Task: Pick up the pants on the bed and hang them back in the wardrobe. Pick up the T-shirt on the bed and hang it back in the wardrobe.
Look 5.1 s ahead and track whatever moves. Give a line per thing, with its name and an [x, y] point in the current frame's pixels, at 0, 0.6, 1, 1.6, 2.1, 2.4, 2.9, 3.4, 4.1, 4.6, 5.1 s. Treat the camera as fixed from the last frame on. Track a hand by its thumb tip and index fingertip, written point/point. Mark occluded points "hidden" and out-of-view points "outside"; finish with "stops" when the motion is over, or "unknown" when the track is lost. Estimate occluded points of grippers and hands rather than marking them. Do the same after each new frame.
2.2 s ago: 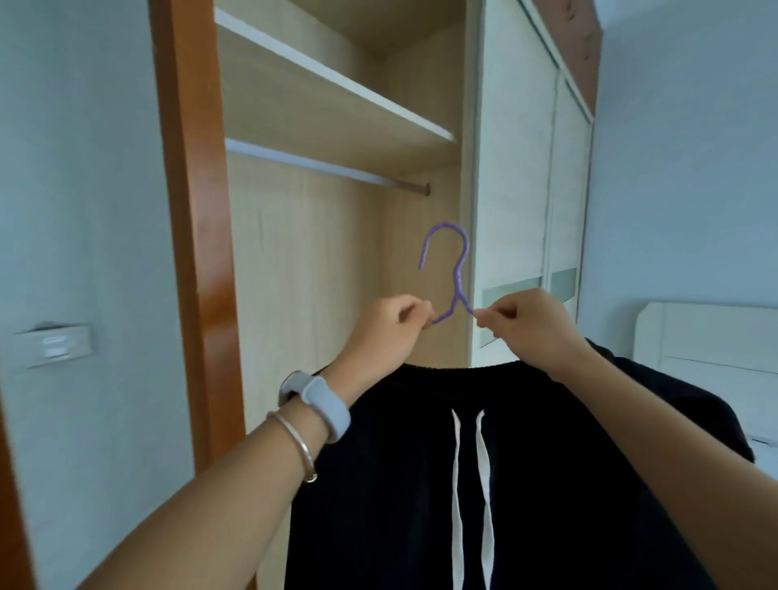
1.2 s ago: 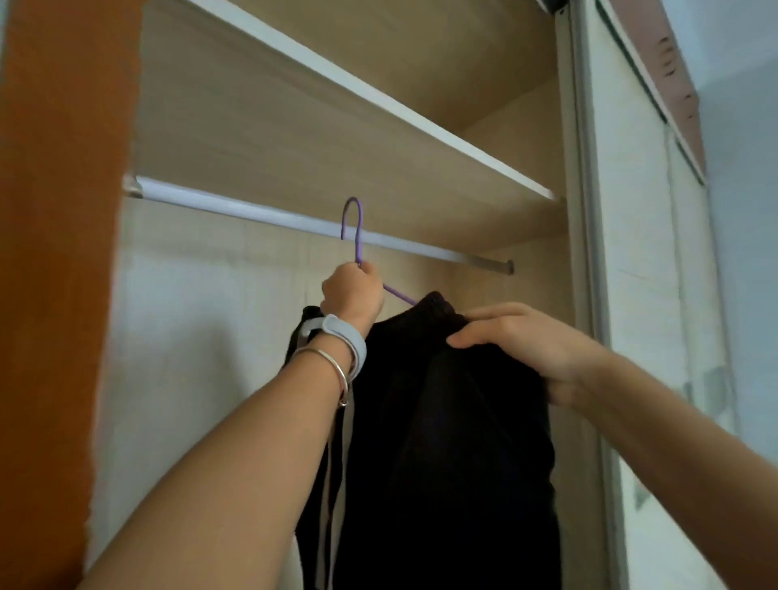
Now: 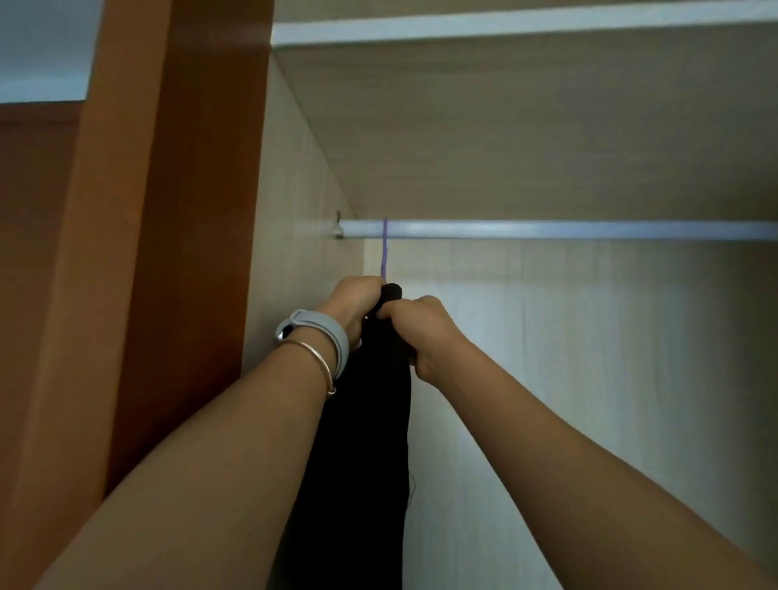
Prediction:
black drawstring pants on purple hanger: [359, 468] [360, 566] [362, 584] outside hidden hidden hidden hidden hidden hidden hidden
left hand: [388, 293]/[393, 298] outside outside outside unknown
right hand: [378, 311]/[380, 312] outside outside outside unknown

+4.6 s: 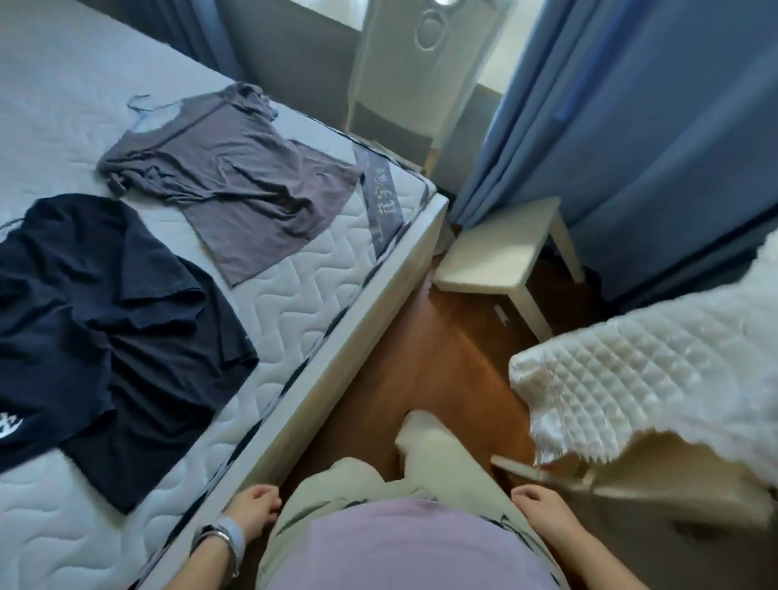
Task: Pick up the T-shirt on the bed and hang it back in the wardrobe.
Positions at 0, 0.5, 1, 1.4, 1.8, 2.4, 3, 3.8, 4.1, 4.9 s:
grey cat-print T-shirt on blue hanger: [237, 176] [237, 176] [237, 176] [237, 176] [230, 171] [228, 157] [226, 90] [23, 8] outside hidden
left hand: [275, 495]/[280, 499] [305, 394]/[313, 393] [266, 262]/[274, 264] [222, 170]/[214, 176] [221, 166]/[204, 159] [208, 155]/[205, 162] outside unknown
right hand: [515, 498]/[507, 503] [487, 310]/[482, 314] [417, 199]/[415, 209] [286, 130]/[289, 138] [186, 104]/[180, 98] [170, 67]/[174, 71] [181, 20]/[184, 20] unknown

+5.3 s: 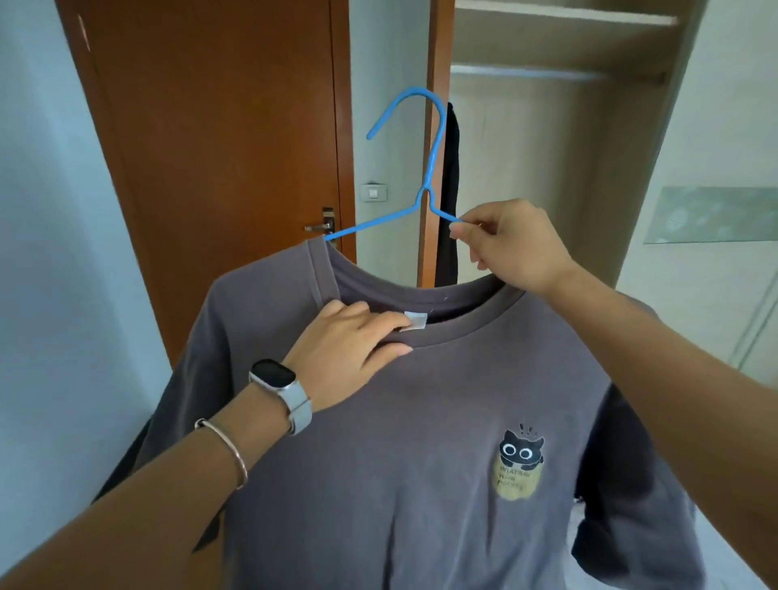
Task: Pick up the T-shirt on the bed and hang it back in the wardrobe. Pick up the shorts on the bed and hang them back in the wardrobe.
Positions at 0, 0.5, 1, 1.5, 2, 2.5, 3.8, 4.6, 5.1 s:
grey cat-print T-shirt on blue hanger: [413, 474] [399, 340] [462, 308] [502, 276] [526, 254] [567, 212] [581, 177] [567, 217] hidden
left hand: [408, 345]/[401, 333] [398, 288]/[388, 298] [485, 189]/[492, 183] [545, 171]/[548, 178] [560, 165]/[566, 159] [588, 141]/[587, 146] [589, 107]/[592, 109] [511, 311]/[515, 309] [482, 441]/[485, 433]
right hand: [452, 220]/[451, 238] [445, 193]/[450, 201] [512, 198]/[510, 208] [547, 205]/[557, 207] [570, 203]/[568, 214] [594, 156]/[597, 168] [609, 120]/[605, 126] [568, 288]/[568, 291] [514, 366]/[514, 368]

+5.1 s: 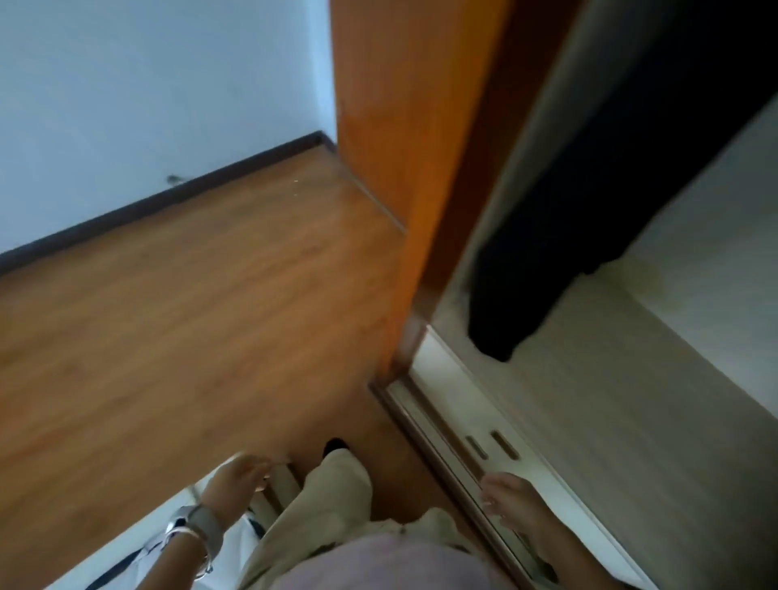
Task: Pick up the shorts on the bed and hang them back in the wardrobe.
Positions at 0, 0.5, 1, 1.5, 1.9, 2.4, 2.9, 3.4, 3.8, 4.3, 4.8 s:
left hand: [258, 474]/[268, 477] [157, 483]/[168, 481] [47, 390]/[63, 392] outside outside outside outside outside unknown
right hand: [487, 490]/[481, 494] [340, 334]/[339, 342] [162, 223]/[167, 232] outside outside outside outside unknown

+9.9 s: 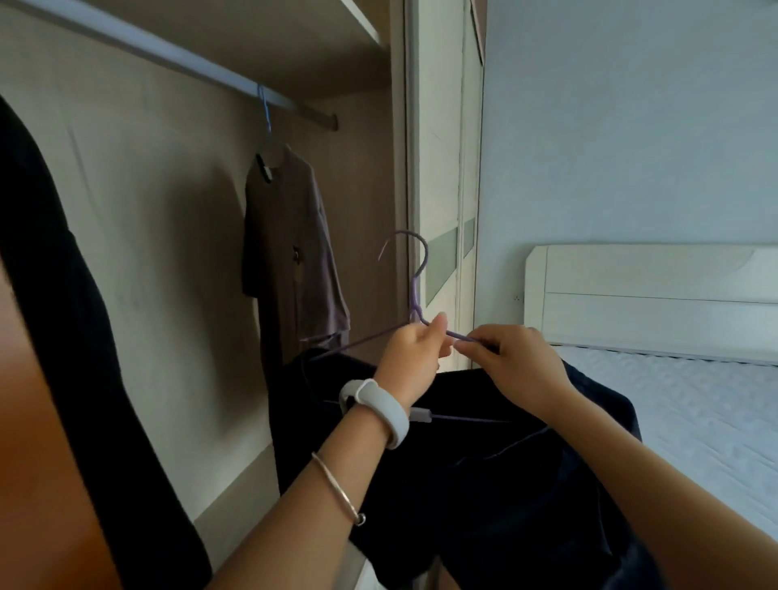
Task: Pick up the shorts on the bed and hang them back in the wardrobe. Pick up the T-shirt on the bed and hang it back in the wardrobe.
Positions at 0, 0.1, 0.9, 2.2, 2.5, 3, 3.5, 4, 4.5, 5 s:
navy printed shorts on purple hanger: [474, 487] [456, 470] [308, 325] [159, 282] [146, 297] [199, 306] [204, 322] [112, 377] [257, 519] hidden
left hand: [444, 313]/[460, 339] [424, 301]/[433, 319] [247, 194]/[268, 210] [88, 87]/[105, 102] [79, 74]/[45, 91] [173, 119]/[166, 138] [233, 273]/[202, 272] [273, 552]/[260, 552] outside outside
right hand: [455, 335]/[460, 355] [432, 323]/[432, 349] [325, 240]/[316, 237] [164, 144]/[147, 152] [151, 133]/[146, 136] [183, 135]/[185, 155] [214, 315]/[186, 279] [275, 519]/[273, 521] outside outside

